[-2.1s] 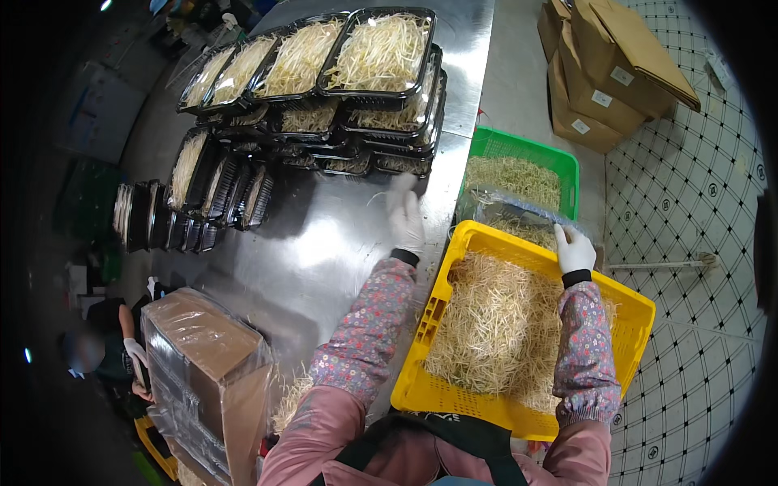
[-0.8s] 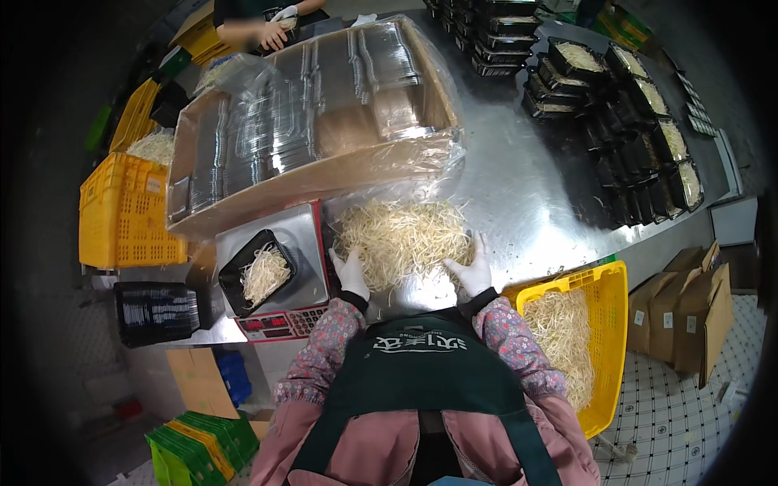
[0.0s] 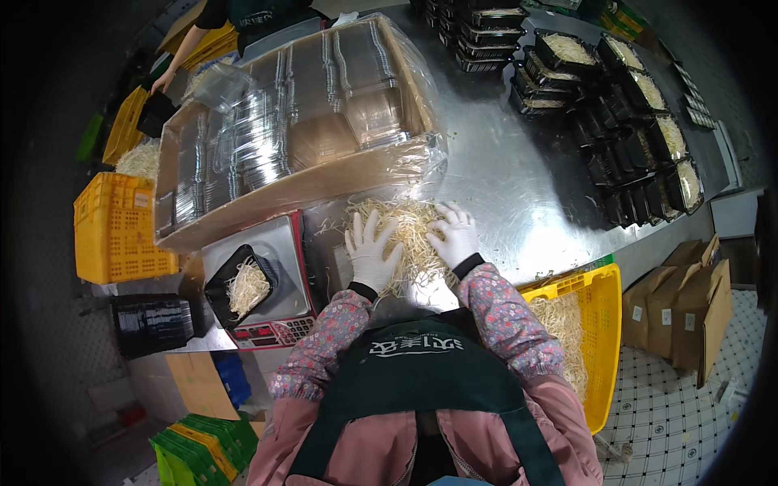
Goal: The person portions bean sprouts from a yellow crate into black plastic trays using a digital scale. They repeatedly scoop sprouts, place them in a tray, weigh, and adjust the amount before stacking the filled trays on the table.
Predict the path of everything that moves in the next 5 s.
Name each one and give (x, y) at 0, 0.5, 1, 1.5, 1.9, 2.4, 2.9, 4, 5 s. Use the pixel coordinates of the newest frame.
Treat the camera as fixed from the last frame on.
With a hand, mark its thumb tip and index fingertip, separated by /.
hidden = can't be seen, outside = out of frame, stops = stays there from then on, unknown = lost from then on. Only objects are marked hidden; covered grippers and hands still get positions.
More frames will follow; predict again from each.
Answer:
pile of loose bean sprouts: (404, 237) (420, 240) (401, 236) (399, 234) (408, 239) (408, 239) (453, 204) (436, 217) (431, 222)
left hand: (396, 246)/(390, 223) (421, 232)/(420, 208) (402, 271)/(410, 256) (398, 284)/(403, 268) (397, 290)/(400, 277) (341, 264)/(323, 260) (427, 199)/(438, 189) (351, 250)/(347, 232) (344, 253)/(332, 247)
right hand: (433, 234)/(435, 229) (624, 260)/(616, 241) (447, 248)/(446, 225) (441, 234)/(437, 220) (535, 225)/(535, 223) (520, 245)/(525, 234) (482, 211)/(481, 188) (515, 218)/(515, 206) (499, 217)/(504, 201)

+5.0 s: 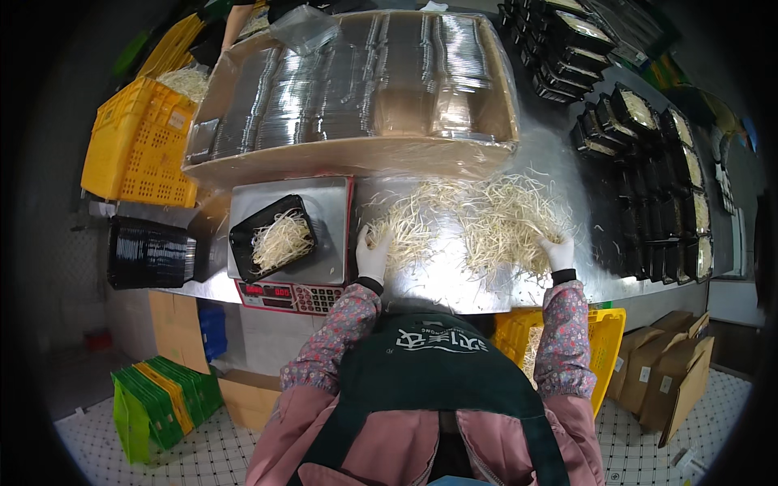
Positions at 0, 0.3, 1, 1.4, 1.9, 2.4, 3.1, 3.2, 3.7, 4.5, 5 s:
pile of loose bean sprouts: (474, 225) (479, 224) (494, 226) (496, 230) (497, 229) (499, 229) (496, 231) (496, 230) (494, 230) stops
left hand: (383, 232)/(368, 224) (411, 241)/(407, 221) (432, 248)/(432, 228) (430, 245)/(441, 228) (441, 248)/(453, 231) (452, 255)/(462, 231) (429, 235)/(441, 223) (419, 231)/(429, 219) (402, 237)/(399, 215) (443, 276)/(425, 223) (388, 244)/(393, 238)
right hand: (538, 238)/(545, 225) (520, 238)/(527, 221) (452, 242)/(453, 237) (639, 264)/(641, 259) (600, 282)/(609, 274) (475, 253)/(481, 244) (646, 274)/(641, 273) (676, 307)/(676, 301) (628, 334)/(624, 342) (566, 241)/(558, 251) (509, 248)/(512, 240)

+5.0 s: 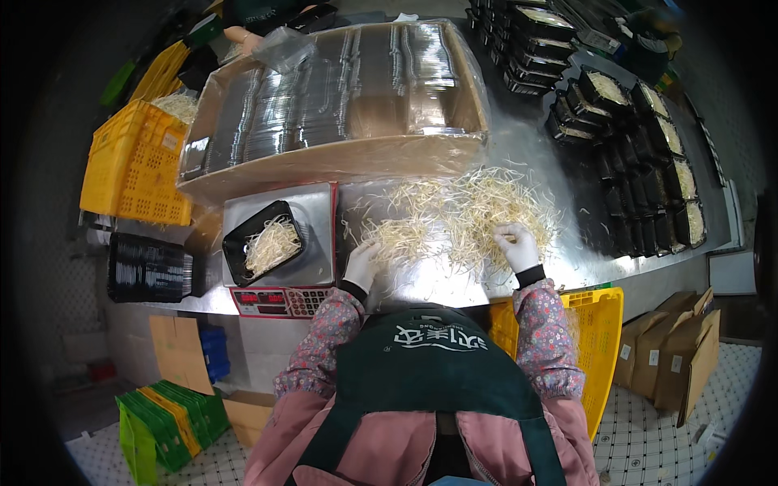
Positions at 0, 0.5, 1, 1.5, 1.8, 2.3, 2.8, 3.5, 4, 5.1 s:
pile of loose bean sprouts: (474, 221) (470, 219) (474, 215) (488, 213) (497, 214) (487, 222) (480, 226) (464, 222) (467, 225) (474, 219)
left hand: (377, 246)/(382, 240) (372, 241)/(382, 236) (396, 250)/(382, 232) (423, 220)/(423, 195) (430, 222)/(430, 198) (403, 225)/(399, 208) (417, 222)/(424, 216) (391, 235)/(385, 219) (385, 230)/(378, 220) (417, 225)/(408, 217)
right hand: (495, 239)/(497, 230) (477, 247)/(480, 240) (493, 239)/(497, 221) (490, 247)/(492, 235) (506, 235)/(509, 226) (529, 227)/(542, 212) (434, 230)/(438, 208) (513, 238)/(517, 222) (521, 247)/(532, 227) (434, 239)/(446, 218)

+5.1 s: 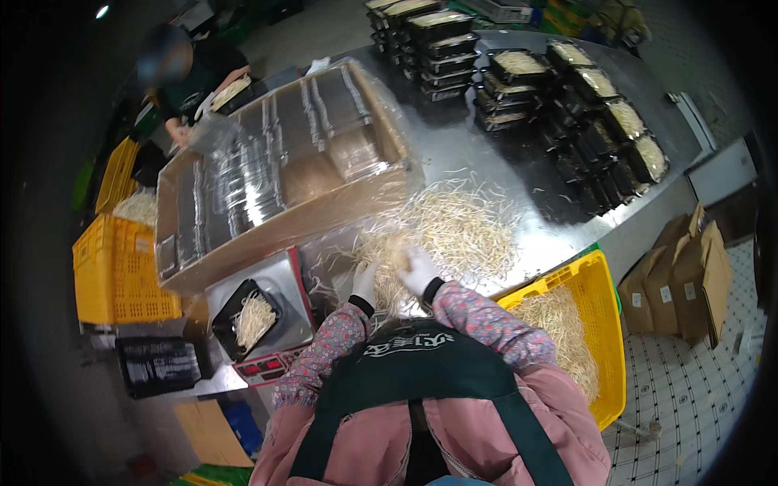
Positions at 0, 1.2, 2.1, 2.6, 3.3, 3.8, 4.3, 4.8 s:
pile of loose bean sprouts: (432, 237) (419, 244) (418, 246) (446, 232) (429, 246) (423, 249) (419, 250) (452, 228)
left hand: (379, 262)/(371, 256) (351, 290)/(347, 285) (401, 263)/(398, 258) (416, 241)/(421, 238) (355, 281)/(359, 276) (344, 291)/(339, 275) (340, 295)/(320, 289) (383, 274)/(388, 262)
right hand: (398, 270)/(403, 247) (464, 246)/(463, 233) (415, 264)/(420, 241) (448, 233)/(442, 231) (455, 251)/(453, 235) (464, 243)/(461, 232) (463, 245)/(470, 229) (391, 248)/(383, 233)

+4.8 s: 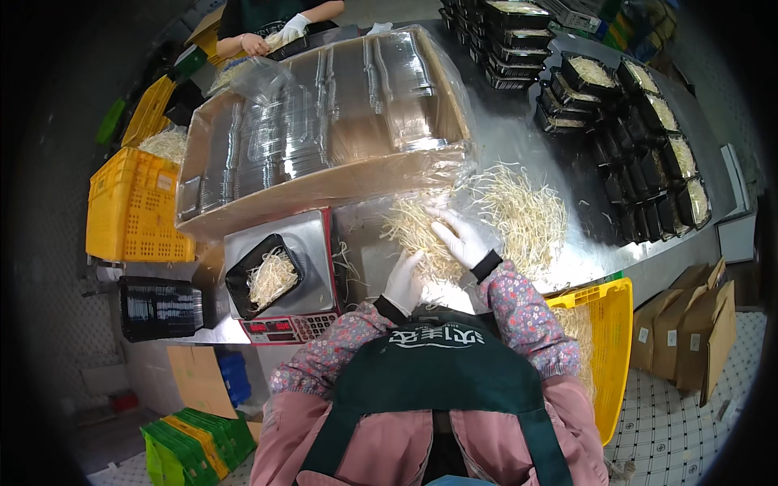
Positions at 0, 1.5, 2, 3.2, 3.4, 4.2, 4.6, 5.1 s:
pile of loose bean sprouts: (504, 222) (522, 220) stops
handful of bean sprouts: (423, 237) (443, 248) (442, 257) (425, 249) (421, 252) (424, 242) (424, 239) (279, 273)
left hand: (420, 253)/(426, 241) (415, 282)/(426, 263) (425, 280)/(436, 233) (411, 280)/(396, 255) (409, 290)/(402, 272) (241, 308)/(218, 295) (260, 280)/(241, 260) (248, 271)/(247, 247)
right hand: (436, 228)/(429, 211) (464, 236)/(467, 211) (458, 291)/(460, 232) (430, 261)/(450, 210) (436, 253)/(443, 218) (437, 264)/(446, 220) (423, 250)/(435, 221) (302, 270)/(279, 244)

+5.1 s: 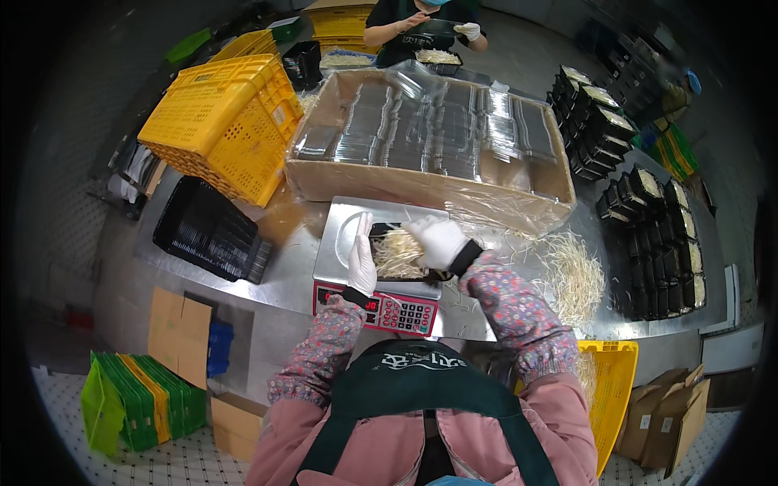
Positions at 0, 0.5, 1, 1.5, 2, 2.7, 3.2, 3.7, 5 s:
black plastic tray: (404, 253) (413, 254) (413, 254) (409, 254) (408, 249) (372, 227) (400, 238) (394, 240) (394, 240)
handful of bean sprouts: (401, 250) (403, 254) (407, 251) (420, 252) (409, 248) (385, 228) (412, 240) (393, 241) (393, 241)
left hand: (373, 236)/(370, 215) (392, 247)/(389, 228) (339, 227)/(325, 210) (424, 269)/(409, 234) (416, 262)/(408, 230) (386, 238)/(370, 207) (413, 257)/(399, 217) (471, 292)/(478, 235) (522, 273)/(532, 263)
right hand: (423, 256)/(412, 224) (402, 269)/(398, 235) (472, 239)/(475, 201) (431, 260)/(439, 214) (401, 246)/(412, 230) (411, 337)/(396, 315) (420, 316)/(422, 290) (457, 294)/(464, 271) (576, 312)/(586, 296)

